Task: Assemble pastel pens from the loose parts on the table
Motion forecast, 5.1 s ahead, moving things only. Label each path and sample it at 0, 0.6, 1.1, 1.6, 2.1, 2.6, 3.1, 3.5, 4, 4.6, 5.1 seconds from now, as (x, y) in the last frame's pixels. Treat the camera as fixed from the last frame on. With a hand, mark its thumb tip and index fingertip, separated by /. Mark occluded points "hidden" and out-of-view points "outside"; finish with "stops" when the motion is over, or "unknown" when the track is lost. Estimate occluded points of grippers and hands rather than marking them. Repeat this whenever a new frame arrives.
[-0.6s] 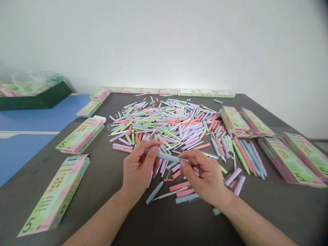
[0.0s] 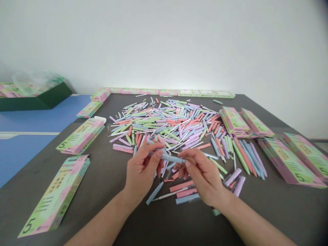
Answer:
light blue pen barrel with clear clip: (169, 158) (173, 161) (179, 170) (168, 157) (162, 149) (161, 145) (155, 141) (155, 139) (163, 147) (161, 152) (156, 150)
light blue tapered pen barrel: hidden hidden hidden (187, 143) (203, 138) hidden hidden hidden (211, 155) (197, 148) hidden
white pen refill: hidden hidden hidden hidden hidden hidden hidden (175, 149) (188, 145) (176, 146) (189, 148)
left hand: (161, 152)/(165, 147) (166, 158)/(171, 151) (174, 165)/(179, 159) (164, 153)/(167, 149) (159, 147)/(159, 144) (161, 149)/(160, 141) (156, 147)/(155, 139) (157, 145)/(156, 143) (167, 151)/(167, 152) (170, 156)/(171, 156) (166, 153)/(166, 158)
right hand: (187, 162)/(179, 157) (189, 157)/(183, 157) (175, 162)/(167, 156) (193, 144)/(191, 145) (199, 138)/(201, 139) (175, 155)/(173, 155) (171, 156)/(171, 160) (186, 145)/(186, 147) (196, 137)/(196, 141) (180, 132)/(181, 137) (196, 147)/(192, 151)

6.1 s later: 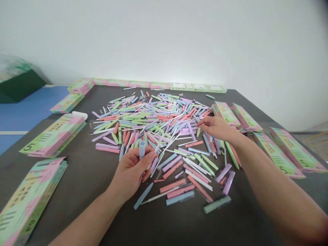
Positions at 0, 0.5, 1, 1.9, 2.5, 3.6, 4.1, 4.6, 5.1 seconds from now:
light blue pen barrel with clear clip: (142, 150) (142, 150) (141, 151) (143, 152) (143, 153) (149, 163) (150, 169) stops
white pen refill: (188, 143) (188, 143) (188, 143) (182, 140) (179, 140) (187, 148) hidden hidden hidden
left hand: (157, 153)/(155, 157) (158, 154)/(157, 156) (158, 155)/(156, 156) (159, 156)/(158, 160) (158, 157)/(156, 163) (163, 167)/(161, 171) (167, 174)/(164, 178) stops
right hand: (202, 128)/(197, 128) (209, 132)/(203, 134) (194, 146)/(188, 143) (187, 144)/(187, 145) (186, 144)/(183, 145) (192, 134)/(185, 132) (202, 146)/(196, 138) (199, 151)/(194, 143) (199, 153)/(193, 146)

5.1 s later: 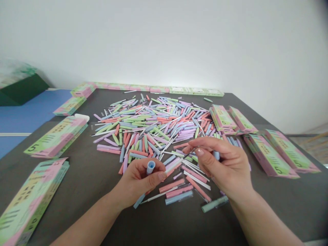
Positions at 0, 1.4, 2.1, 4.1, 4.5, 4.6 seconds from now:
light blue pen barrel with clear clip: (150, 168) (160, 162) (167, 163) (166, 178) (165, 169) (164, 168)
light blue tapered pen barrel: (216, 155) (220, 168) (227, 151) hidden (218, 165) (222, 165)
white pen refill: (188, 154) (194, 146) (192, 151) hidden (194, 146) (198, 149)
left hand: (166, 174)/(162, 178) (159, 160)/(169, 170) (167, 165)/(172, 169) (168, 184)/(175, 174) (167, 176)/(174, 168) (166, 175)/(173, 167)
right hand: (196, 152)/(190, 145) (215, 136)/(208, 137) (210, 142)/(205, 142) unknown

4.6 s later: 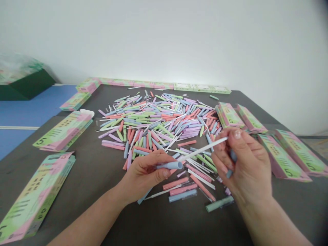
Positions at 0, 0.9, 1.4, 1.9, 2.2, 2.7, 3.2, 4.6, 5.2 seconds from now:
light blue pen barrel with clear clip: (170, 165) (167, 163) (162, 148) (165, 150) (165, 151) (167, 157) (162, 160) (149, 150) (150, 152)
light blue tapered pen barrel: (232, 165) (245, 158) hidden hidden hidden hidden (190, 181) (191, 191) (195, 199)
white pen refill: (206, 148) (210, 153) (190, 140) (200, 142) (196, 144) (192, 146) stops
left hand: (171, 173)/(179, 165) (174, 168)/(178, 162) (162, 152)/(169, 154) (163, 153)/(168, 155) (162, 155)/(168, 153) (164, 158)/(164, 156) (168, 161)/(168, 158) (141, 137)/(150, 143) (145, 140)/(148, 145)
right hand: (232, 132)/(223, 137) (225, 147)/(219, 147) (200, 130)/(202, 137) (204, 135)/(210, 140) (202, 142)/(205, 143) (200, 142)/(201, 142) (175, 155)/(171, 160) (174, 172)/(168, 168) (177, 167)/(172, 167)

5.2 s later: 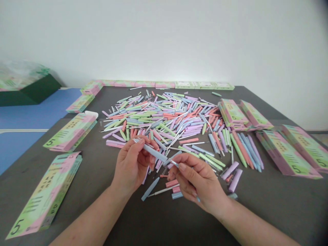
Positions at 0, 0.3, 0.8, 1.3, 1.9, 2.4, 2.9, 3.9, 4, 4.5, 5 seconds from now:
light blue pen barrel with clear clip: (152, 150) (153, 150) (158, 164) (164, 173) (165, 176) (176, 174) (186, 163) (189, 162) (189, 163) (188, 165) (189, 167)
light blue tapered pen barrel: (196, 195) (198, 176) hidden hidden hidden (196, 201) (201, 201) (203, 195) (203, 196) (202, 188) (203, 188)
small light blue pen plunger: (175, 164) (179, 168) (179, 173) hidden hidden hidden (185, 176) (192, 174) (192, 174) (193, 176) (191, 179)
left hand: (146, 139)/(149, 143) (150, 141)/(151, 140) (151, 154)/(157, 149) (150, 160)/(159, 156) (145, 159)/(159, 159) (149, 154)/(167, 158) (174, 173)/(182, 160) (165, 179)/(168, 172) (166, 179)/(168, 172) (171, 185)/(176, 167) (174, 184)/(186, 167)
right hand: (178, 165)/(173, 165) (181, 168)/(174, 166) (182, 172)/(175, 171) (181, 175)/(174, 175) (181, 177)/(174, 175) (185, 172)/(181, 175) (188, 167)/(182, 165) (193, 164)/(185, 161) (193, 164)/(185, 162) (194, 163)/(185, 166) (193, 166)/(186, 167)

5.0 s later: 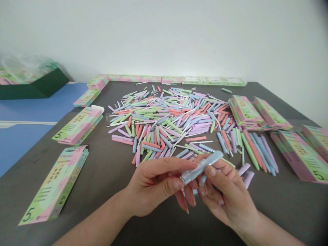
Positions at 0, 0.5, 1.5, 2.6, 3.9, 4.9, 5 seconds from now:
light blue pen barrel with clear clip: (202, 167) (192, 158) (184, 152) (179, 159) (182, 158) (172, 143) (173, 143)
light blue tapered pen barrel: (218, 191) (211, 172) (232, 178) (229, 172) (237, 183) (223, 139) (220, 139)
small light blue pen plunger: (203, 180) (204, 170) (205, 154) (203, 163) hidden hidden hidden
left hand: (185, 185)/(200, 168) (181, 164)/(186, 155) (168, 149)/(174, 147) (165, 154)/(170, 151) (170, 153)/(173, 151) (171, 148)/(173, 145) (171, 149)/(174, 145)
right hand: (206, 166)/(197, 167) (194, 162)/(187, 158) (212, 155)/(207, 151) (201, 167)/(193, 171) (215, 161)/(195, 147) (219, 140)/(213, 140) (216, 141)/(211, 141)

